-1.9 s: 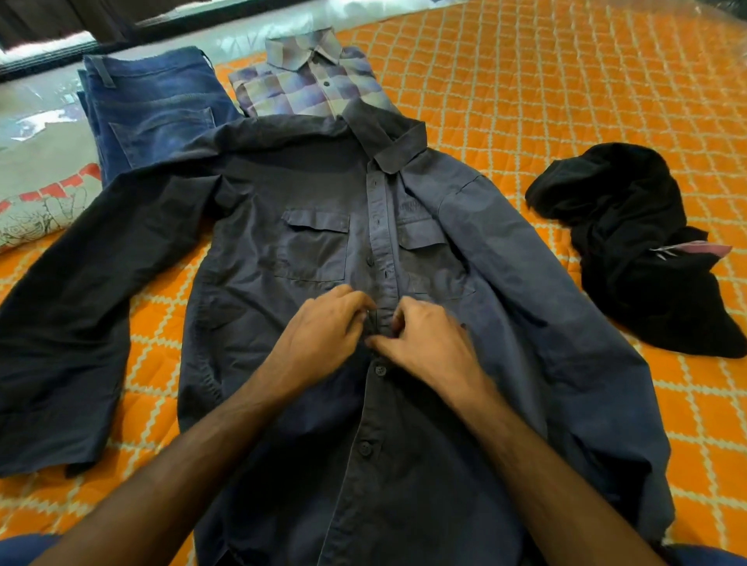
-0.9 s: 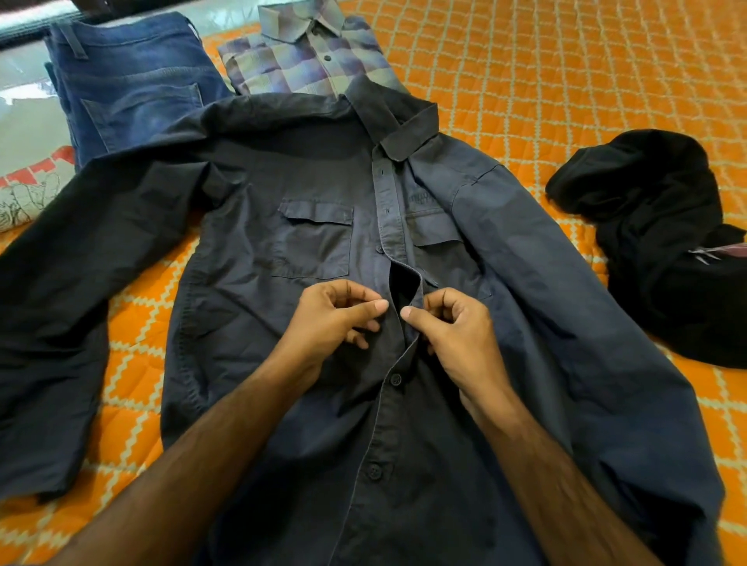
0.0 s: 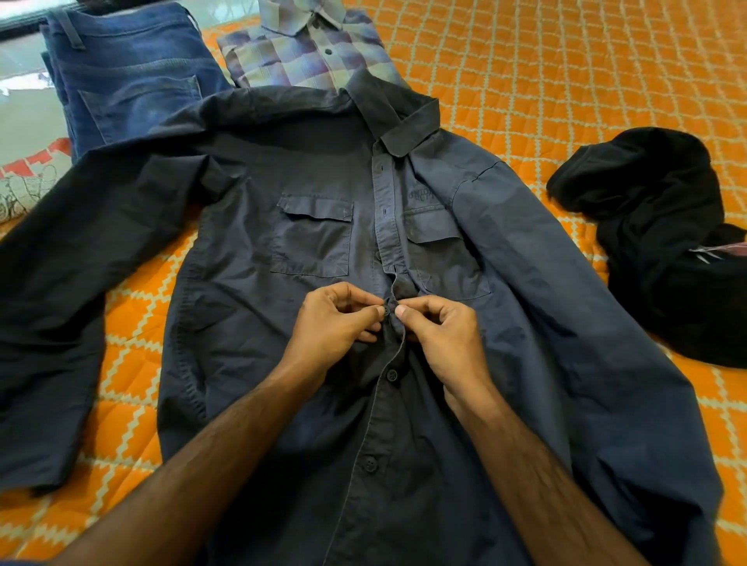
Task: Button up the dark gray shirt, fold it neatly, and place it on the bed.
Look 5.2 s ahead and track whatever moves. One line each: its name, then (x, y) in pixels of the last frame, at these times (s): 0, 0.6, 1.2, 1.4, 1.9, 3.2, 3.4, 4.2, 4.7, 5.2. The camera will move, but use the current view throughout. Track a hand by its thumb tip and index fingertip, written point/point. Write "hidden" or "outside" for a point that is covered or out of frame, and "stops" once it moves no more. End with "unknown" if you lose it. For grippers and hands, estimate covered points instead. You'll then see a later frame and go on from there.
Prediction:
dark gray button-up shirt: (371, 347) (374, 350) (375, 352) (375, 355) (373, 327) (372, 325) (372, 325) (373, 323) (379, 321) (378, 310)
left hand: (381, 311)/(378, 306) (388, 306)/(383, 308) (375, 312)/(360, 291) (374, 316)/(362, 292) (351, 271)/(366, 268) (375, 253)/(377, 249) (374, 253)/(377, 250) (372, 251)/(371, 249) (378, 258)/(376, 241) (385, 204)/(378, 198)
right hand: (400, 306)/(395, 305) (383, 314)/(393, 317) (386, 317)/(392, 321) (405, 302)/(402, 329) (395, 277)/(408, 277) (389, 251)/(392, 253) (393, 253)/(389, 258) (377, 256)/(384, 257) (396, 183)/(411, 198) (407, 206)/(414, 215)

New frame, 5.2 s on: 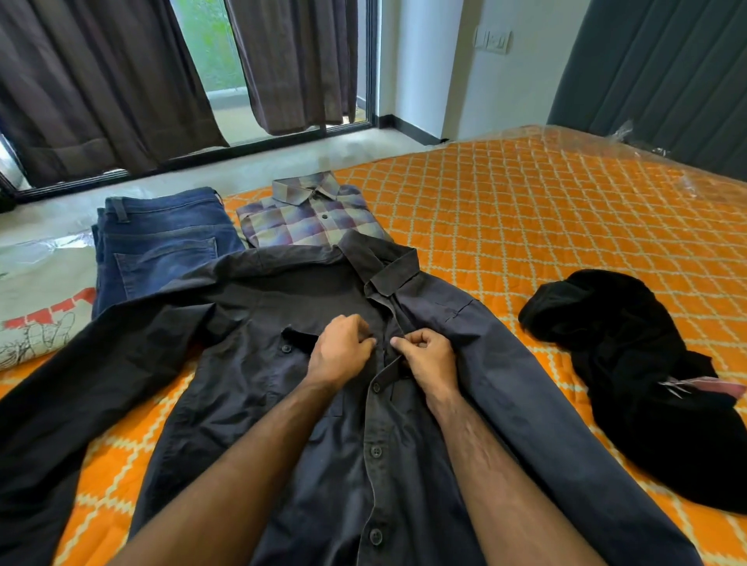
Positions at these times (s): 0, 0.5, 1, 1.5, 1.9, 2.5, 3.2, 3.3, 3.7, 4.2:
dark gray button-up shirt: (368, 449) (371, 448) (369, 448) (370, 450) (371, 451) (371, 452) (367, 450) (369, 450) (371, 449) (366, 409)
left hand: (372, 339)/(366, 333) (382, 331)/(378, 324) (368, 339)/(368, 337) (373, 344)/(370, 342) (371, 344)/(370, 343) (368, 344)/(370, 340) (370, 339)/(367, 341) (367, 339)/(365, 340) (366, 340)/(359, 320) (353, 311)/(375, 291)
right hand: (393, 340)/(400, 348) (395, 338)/(398, 346) (379, 333)/(383, 342) (385, 334)/(381, 343) (386, 333)/(380, 349) (383, 346)/(379, 340) (370, 348)/(379, 348) (370, 348)/(380, 350) (378, 346)/(381, 351) (384, 296)/(394, 289)

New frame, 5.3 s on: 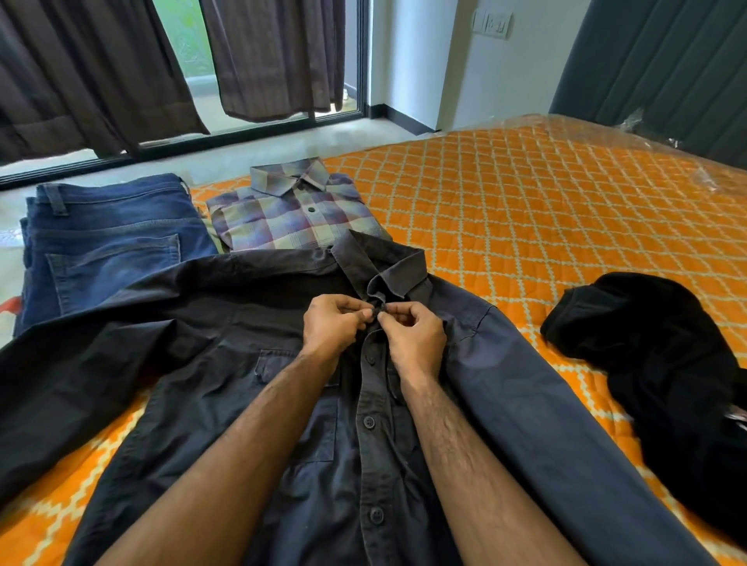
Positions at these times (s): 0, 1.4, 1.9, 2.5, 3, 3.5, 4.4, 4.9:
left hand: (370, 310)/(371, 309) (361, 313)/(358, 312) (361, 316)/(348, 296) (373, 272)/(374, 268) (354, 284)/(372, 283) (371, 287)/(369, 289) (383, 294)/(372, 293) (371, 294)/(368, 296)
right hand: (383, 313)/(386, 308) (371, 319)/(376, 313) (374, 316)/(385, 309) (369, 293)/(394, 301) (400, 303)/(403, 309) (398, 303)/(400, 305) (403, 305)/(399, 301) (390, 309)/(403, 308)

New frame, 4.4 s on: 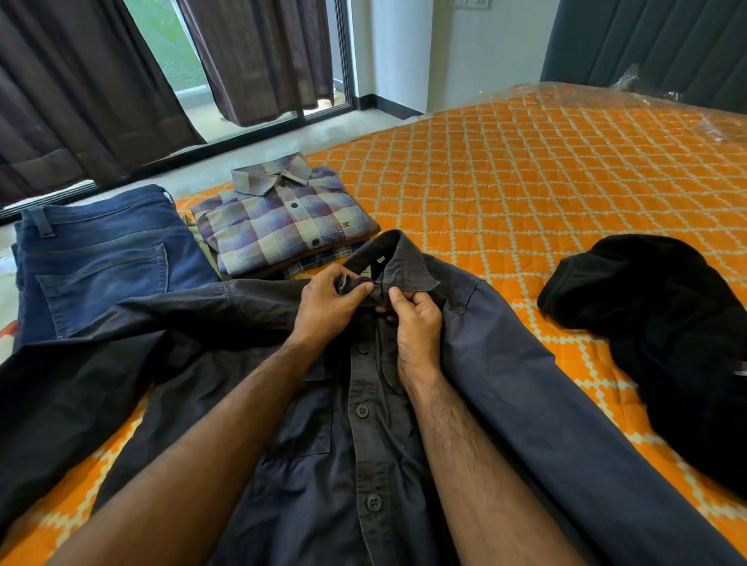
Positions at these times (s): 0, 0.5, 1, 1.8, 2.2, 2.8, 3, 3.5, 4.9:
left hand: (371, 283)/(360, 282) (359, 284)/(356, 286) (365, 285)/(360, 290) (364, 287)/(362, 290) (365, 289)/(362, 293) (362, 284)/(359, 290) (360, 283)/(359, 290) (357, 297)/(366, 291) (378, 291)/(377, 298)
right hand: (393, 292)/(389, 287) (380, 297)/(393, 295) (379, 297)/(384, 292) (378, 293)/(380, 298) (378, 295)/(378, 296) (380, 294)/(379, 298) (377, 298)/(374, 292) (364, 295)/(370, 297) (388, 297)/(387, 284)

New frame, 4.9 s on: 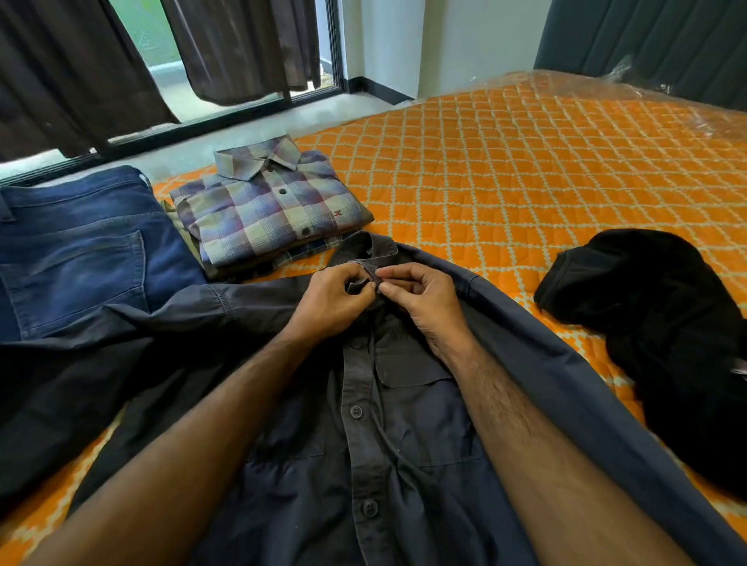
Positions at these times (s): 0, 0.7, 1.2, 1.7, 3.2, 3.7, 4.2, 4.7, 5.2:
dark gray button-up shirt: (356, 443) (357, 445) (356, 447) (343, 475) hidden hidden hidden hidden hidden
left hand: (372, 284)/(370, 291) (367, 281)/(368, 290) (371, 286)/(348, 285) (283, 355)/(280, 267) unknown
right hand: (383, 291)/(381, 276) (372, 291)/(383, 283) (377, 289)/(386, 296) (391, 339)/(376, 332) unknown

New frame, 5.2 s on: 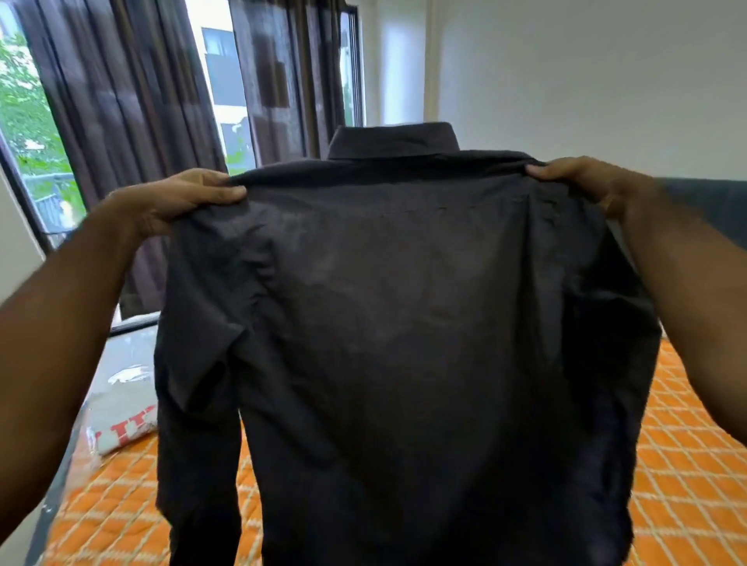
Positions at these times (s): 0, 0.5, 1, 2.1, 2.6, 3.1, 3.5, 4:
dark gray button-up shirt: (409, 391) (396, 433) (392, 438) (395, 430) (399, 460) (397, 459) (395, 466) (399, 466)
left hand: (240, 203)/(255, 209) (300, 307)/(302, 309) (336, 340)/(333, 316) (307, 446)/(286, 465) (291, 522)/(274, 503) outside outside (313, 490)/(301, 470)
right hand: (531, 177)/(518, 196) (473, 295)/(466, 292) (428, 354)/(438, 333) (493, 464)/(498, 471) (503, 535)/(528, 526) outside/(412, 558) outside (378, 511)/(368, 500)

